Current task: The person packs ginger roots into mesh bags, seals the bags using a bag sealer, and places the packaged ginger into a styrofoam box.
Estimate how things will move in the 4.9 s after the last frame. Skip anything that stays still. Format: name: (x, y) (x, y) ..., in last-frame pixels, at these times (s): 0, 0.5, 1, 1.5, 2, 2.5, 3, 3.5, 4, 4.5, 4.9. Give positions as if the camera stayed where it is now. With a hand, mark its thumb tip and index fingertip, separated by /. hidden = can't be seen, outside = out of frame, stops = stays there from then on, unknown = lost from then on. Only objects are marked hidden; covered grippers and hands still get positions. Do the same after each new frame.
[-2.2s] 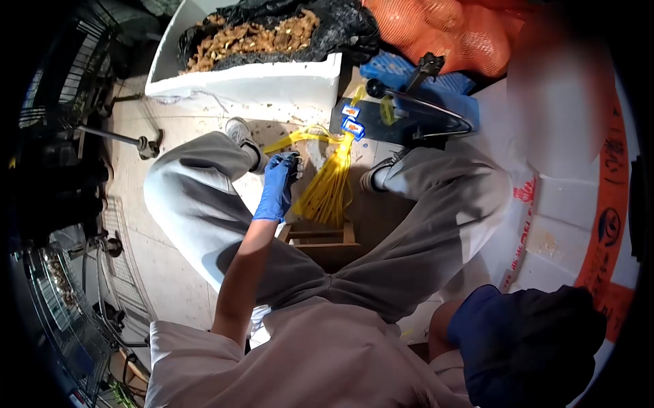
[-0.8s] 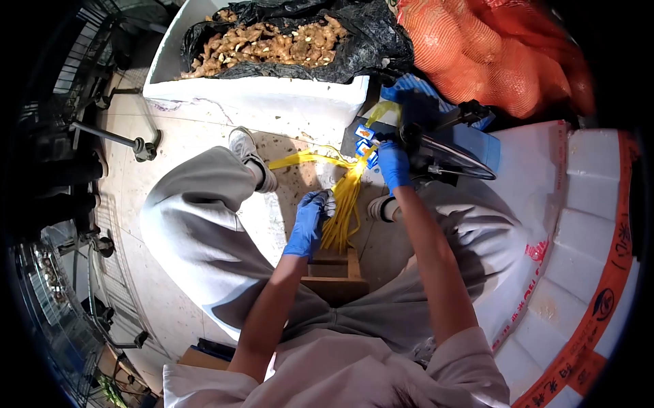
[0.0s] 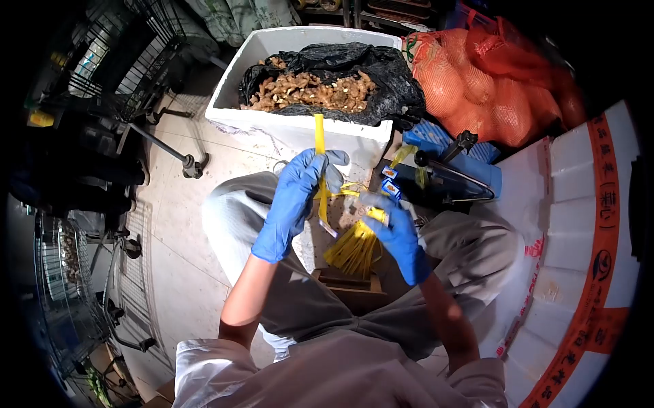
yellow mesh bag: (322, 178) (360, 201) (369, 216) (354, 211) (354, 233) (351, 236) (356, 228) (332, 218) (344, 214) (361, 214) (357, 187)
left hand: (323, 159)/(339, 162) (345, 196)/(350, 183) (355, 227)/(353, 221) (351, 214)/(347, 198) (353, 230)/(356, 223) (347, 228)/(348, 222) (326, 226)/(333, 216) (294, 188)/(299, 192) (316, 200)/(322, 192) (346, 210)/(338, 197) (342, 189)/(341, 178)
right hand: (362, 223)/(363, 205) (370, 204)/(368, 205) (384, 190)/(383, 183) (363, 201)/(361, 200) (361, 206)/(358, 206) (365, 212)/(366, 199) (406, 210)/(396, 198) (362, 210)/(360, 202) (367, 208)/(360, 201) (378, 204)/(367, 199) (373, 172)/(362, 164)

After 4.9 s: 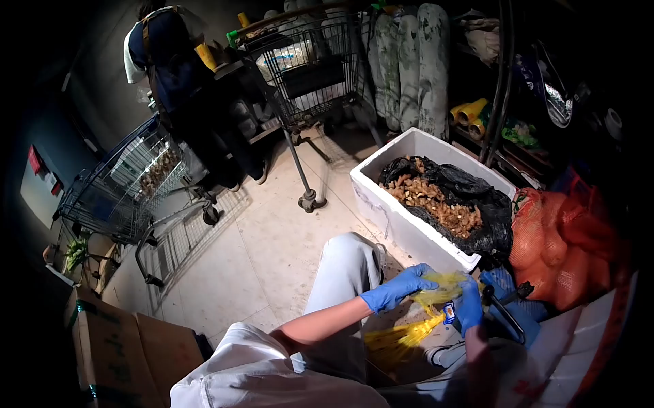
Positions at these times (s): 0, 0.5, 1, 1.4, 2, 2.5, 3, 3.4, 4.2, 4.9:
yellow mesh bag: (440, 287) (458, 276) (448, 261) (448, 265) (449, 272) (445, 269) (447, 270) (452, 271) (447, 291) (445, 220)
left hand: (433, 282)/(436, 275) (453, 277)/(462, 271) (442, 247)/(447, 248) (451, 253)/(454, 254) (445, 259)/(452, 257) (439, 252)/(445, 252) (446, 260)/(447, 255) (451, 253)/(455, 256) (451, 299)/(465, 292) (467, 204)/(470, 198)
right hand: (455, 283)/(450, 274) (467, 279)/(466, 273) (462, 274)/(467, 266) (450, 267)/(455, 260) (464, 279)/(467, 269) (456, 284)/(456, 266) (458, 284)/(464, 270) (460, 277)/(465, 264) (461, 274)/(455, 266) (457, 268)/(461, 257)

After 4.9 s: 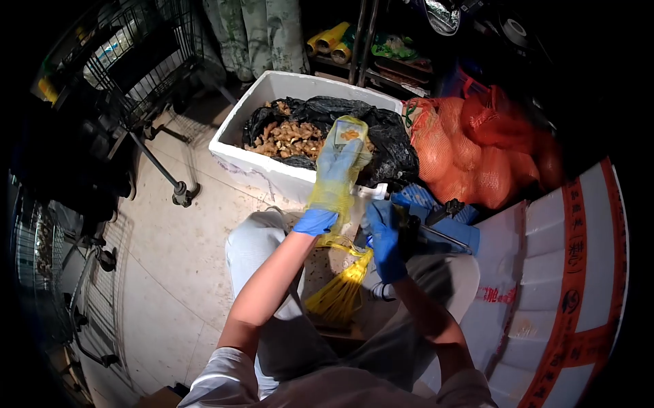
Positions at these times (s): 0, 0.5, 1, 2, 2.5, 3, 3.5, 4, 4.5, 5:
yellow mesh bag: (336, 173) (323, 201) (234, 168) (256, 170) (286, 165) (328, 202) (332, 212) (335, 233) (339, 234) (331, 207)
large ginger root: hidden hidden (281, 119) (289, 104) (332, 77) (346, 128) (375, 160) (383, 204) (391, 210) (387, 176)
left hand: (360, 146)/(360, 136) (332, 170)/(336, 171) (224, 132)/(231, 126) (251, 140)/(260, 135) (295, 134)/(313, 120) (369, 180)/(376, 157) (368, 193)/(380, 177) (364, 215)/(370, 205) (365, 220)/(373, 211) (364, 213)/(371, 169)
right hand: (373, 222)/(371, 206) (342, 240)/(338, 227) (355, 144)/(357, 146) (307, 104)/(315, 100) (388, 87)/(397, 76) (409, 166)/(419, 155) (432, 151)/(415, 160) (409, 205)/(398, 212) (409, 222)/(400, 221) (363, 197)/(359, 189)

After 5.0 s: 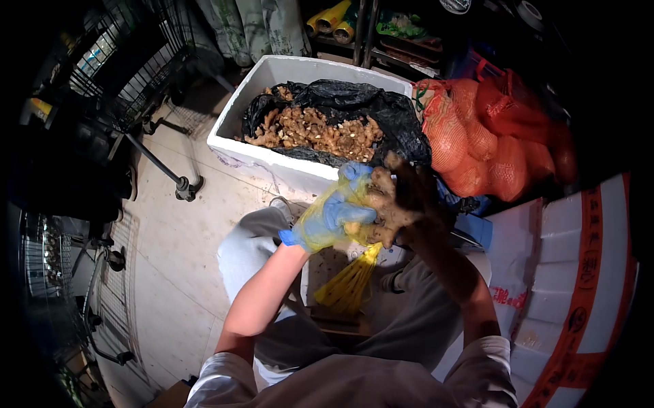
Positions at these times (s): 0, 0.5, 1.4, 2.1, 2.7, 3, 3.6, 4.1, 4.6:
yellow mesh bag: (335, 214) (336, 206) (364, 269) (363, 306) (351, 289) (334, 263) (363, 292) (351, 309) (364, 304)
large ginger root: (399, 202) (373, 161) (392, 284) (384, 329) (361, 291) (340, 265) (355, 296) (335, 319) (355, 315)
left hand: (371, 226)/(380, 175) (354, 204)/(349, 164) (356, 284)/(357, 245) (353, 315)/(370, 283) (331, 297)/(335, 261) (324, 280)/(313, 247) (328, 299)/(329, 269) (310, 327)/(324, 280) (328, 318)/(336, 281)
right hand: (371, 200)/(367, 191) (383, 207)/(364, 197) (408, 251)/(398, 235) (375, 250)/(371, 244) (461, 271)/(462, 264) (366, 293)/(386, 285) (435, 280)/(436, 278) (463, 274)/(429, 262) (408, 275)/(409, 262)

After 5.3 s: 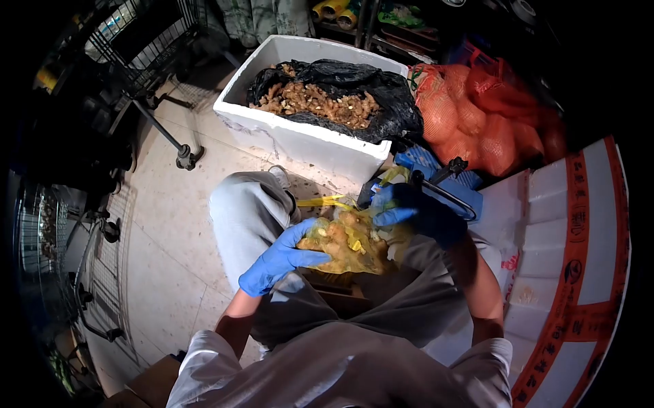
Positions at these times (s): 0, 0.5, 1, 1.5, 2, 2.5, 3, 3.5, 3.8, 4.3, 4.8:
yellow mesh bag: (353, 241) (359, 234) (363, 245) (357, 264) (351, 241) (356, 222) (397, 191) (386, 203) (396, 198) (381, 217) (371, 223)
large ginger root: (345, 244) (348, 243) (351, 255) (351, 274) (342, 246) (342, 228) (389, 204) (390, 213) (385, 219) (376, 227) (370, 231)
left hand: (325, 258)/(331, 226) (327, 257)/(331, 225) (331, 271)/(340, 242) (328, 283)/(343, 256) (318, 264)/(328, 232) (307, 221)/(311, 207) (396, 192)/(385, 183) (382, 198)/(381, 186) (405, 201)/(405, 189) (397, 234)/(407, 157) (367, 199)/(370, 192)
right hand: (389, 216)/(379, 204) (400, 177)/(398, 174) (374, 189)/(369, 175) (362, 219)/(356, 205) (379, 190)/(380, 195) (421, 205)/(405, 194) (419, 180)/(411, 181) (451, 171)/(426, 171) (377, 220)/(367, 188) (366, 219)/(353, 208) (359, 212)/(361, 205)

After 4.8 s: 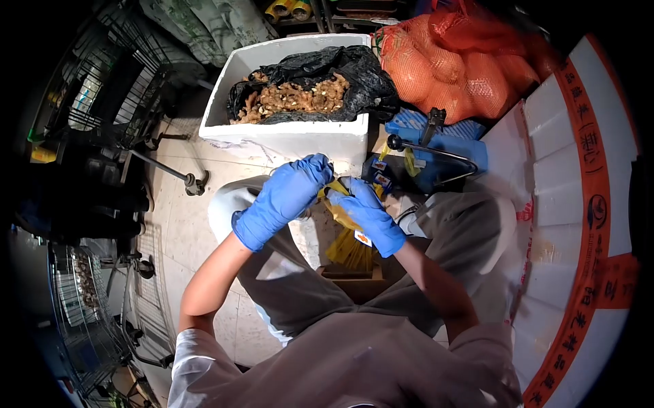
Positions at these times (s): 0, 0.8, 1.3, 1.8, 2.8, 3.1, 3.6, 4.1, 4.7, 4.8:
yellow mesh bag: (341, 204) (380, 176) (394, 148) (400, 146) (397, 161) (390, 182) (464, 179) hidden hidden hidden
large ginger root: (342, 212) (379, 179) hidden hidden hidden (390, 185) (461, 185) hidden hidden hidden
blue bag sealer with metal lever: (434, 158) (434, 158) (455, 141) (432, 153) (442, 151) (444, 161) stops
left hand: (323, 181)/(326, 173) (380, 161)/(380, 162) (410, 136)/(405, 133) (409, 136)/(407, 133) (405, 139)/(408, 139) (388, 169)/(391, 170) (555, 91)/(557, 113) unknown
right hand: (330, 196)/(334, 187) (429, 201)/(430, 199) (422, 144)/(428, 135) (363, 157)/(363, 157) (414, 154)/(417, 146) (439, 193)/(441, 190) (463, 210)/(503, 173) unknown

